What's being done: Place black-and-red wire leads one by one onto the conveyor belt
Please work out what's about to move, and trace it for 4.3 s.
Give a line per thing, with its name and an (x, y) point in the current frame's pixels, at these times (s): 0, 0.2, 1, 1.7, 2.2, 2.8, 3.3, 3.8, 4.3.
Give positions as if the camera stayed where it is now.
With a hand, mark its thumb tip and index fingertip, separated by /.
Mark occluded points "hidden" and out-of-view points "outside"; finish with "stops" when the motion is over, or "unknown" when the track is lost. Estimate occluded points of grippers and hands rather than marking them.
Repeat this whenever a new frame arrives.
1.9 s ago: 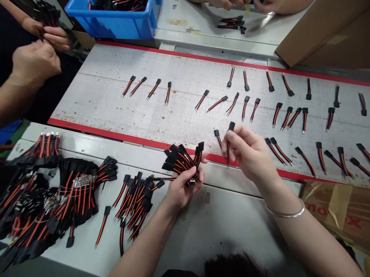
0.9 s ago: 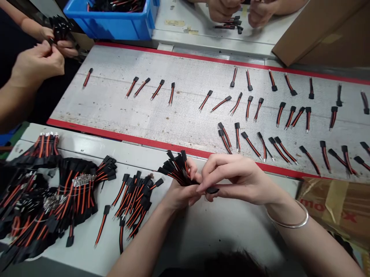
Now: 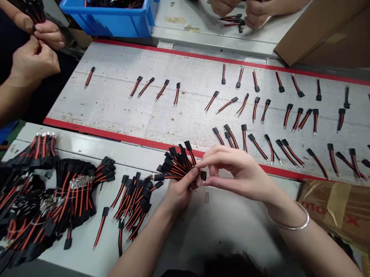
bunch of black-and-red wire leads: (179, 165) (178, 164) (177, 166) (181, 177) (186, 166) (182, 169) (177, 174) (180, 179) (180, 185)
black-and-red wire lead: (201, 176) (200, 174) (224, 141) (224, 137) stops
black-and-red wire lead: hidden hidden (191, 155) (210, 171) (223, 140) (249, 142) stops
black-and-red wire lead: hidden hidden hidden hidden hidden (203, 167) (218, 155) (223, 138) (223, 138)
black-and-red wire lead: hidden hidden hidden hidden hidden hidden hidden (205, 171) (212, 176)
left hand: (199, 166)/(198, 171) (199, 166)/(196, 170) (198, 165)/(201, 168) (206, 173)/(208, 187) (201, 166)/(208, 166) (209, 171)/(204, 180) (198, 165)/(204, 168) (206, 172)/(210, 175) (207, 174)/(209, 181)
right hand: (204, 181)/(197, 171) (197, 177)/(194, 173) (215, 141)/(215, 149) (203, 181)/(194, 175) (215, 141)/(221, 153) (202, 171)/(203, 167) (215, 150)/(213, 155) (210, 158)/(204, 151) (210, 175)/(207, 178)

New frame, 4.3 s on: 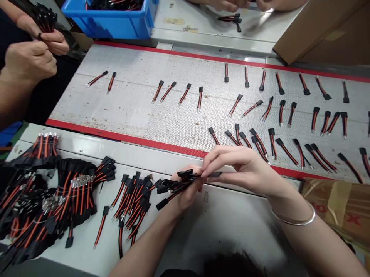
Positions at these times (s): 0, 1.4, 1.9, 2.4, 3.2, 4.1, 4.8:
bunch of black-and-red wire leads: (179, 184) hidden (192, 186) (191, 184) (194, 185) (200, 179) (199, 179)
black-and-red wire lead: (210, 175) (226, 135) (226, 135) (226, 135) hidden hidden hidden
right hand: (209, 174)/(206, 177) (202, 168)/(194, 164) (205, 177)/(195, 173) (205, 174)/(195, 170) (203, 172)/(194, 176) (208, 167)/(192, 171) (208, 170)/(192, 173)

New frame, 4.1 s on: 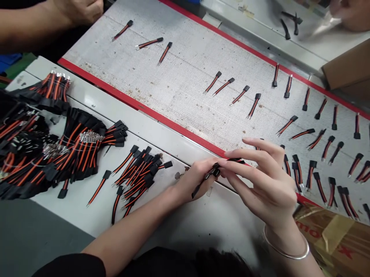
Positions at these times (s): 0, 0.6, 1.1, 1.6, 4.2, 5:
bunch of black-and-red wire leads: (210, 174) (210, 173) (210, 172) hidden hidden (234, 132)
left hand: (218, 171)/(234, 172) (220, 171)/(236, 171) (221, 172)/(224, 180) unknown
right hand: (228, 165)/(218, 164) (228, 168)/(219, 166) (217, 170)/(223, 171) (204, 185)/(207, 178) unknown

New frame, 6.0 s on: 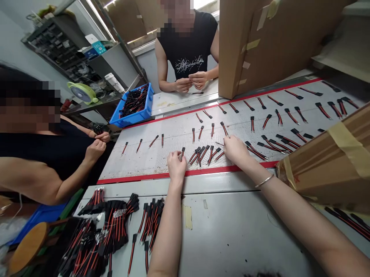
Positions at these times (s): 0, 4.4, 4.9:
bunch of black-and-red wire leads: (152, 219) (156, 209) (132, 193)
left hand: (183, 156)/(184, 155) (159, 216)/(157, 214) (148, 189)/(163, 197)

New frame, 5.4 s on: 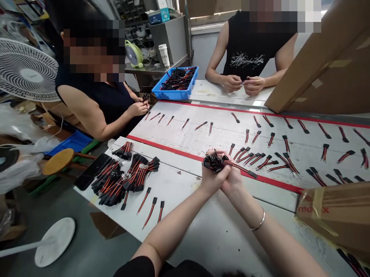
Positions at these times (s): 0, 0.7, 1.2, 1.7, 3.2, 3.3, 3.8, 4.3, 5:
bunch of black-and-red wire leads: (214, 162) (189, 177) (205, 159) (214, 156) (210, 150) (210, 150) (208, 155) (207, 151) (207, 152)
black-and-red wire lead: (242, 168) (247, 176) (245, 166) (233, 149) hidden hidden (254, 143) stops
black-and-red wire lead: hidden hidden hidden hidden (237, 141) (231, 146) (244, 142) stops
black-and-red wire lead: hidden hidden hidden hidden hidden hidden (221, 151) (229, 150) (227, 139)
left hand: (233, 161)/(224, 157) (206, 172)/(202, 175) (216, 155)/(214, 163) (231, 159)/(228, 162) (219, 152)/(221, 159) (221, 153)/(219, 160) (223, 159)/(218, 160) (217, 150)/(220, 158) (220, 154)/(217, 160)

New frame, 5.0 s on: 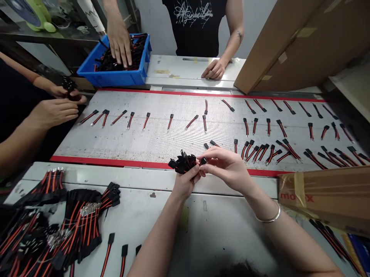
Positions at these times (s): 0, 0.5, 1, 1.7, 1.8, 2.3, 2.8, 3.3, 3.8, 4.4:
black-and-red wire lead: (202, 162) (202, 161) (212, 146) (209, 147) (209, 147) (209, 147) (209, 147) (209, 147) hidden hidden
black-and-red wire lead: hidden hidden hidden (204, 173) (203, 171) (210, 154) (202, 150) (202, 150) hidden hidden
black-and-red wire lead: hidden hidden hidden hidden hidden hidden (197, 166) (200, 168) (196, 149) (193, 150)
left hand: (201, 164)/(198, 168) (201, 164)/(198, 168) (200, 159)/(203, 154) (201, 172)/(199, 174) (202, 171)/(199, 172) (199, 159)/(199, 166) (203, 169)/(194, 168) (205, 171)/(192, 172) (190, 154)/(194, 151) (203, 163)/(195, 167)
right hand: (201, 167)/(197, 159) (202, 165)/(197, 159) (207, 145)/(209, 149) (204, 180)/(196, 172) (202, 179)/(195, 172) (206, 146)/(207, 147) (198, 167)/(194, 169) (195, 171)/(193, 172) (194, 146)/(204, 155) (201, 167)/(195, 159)

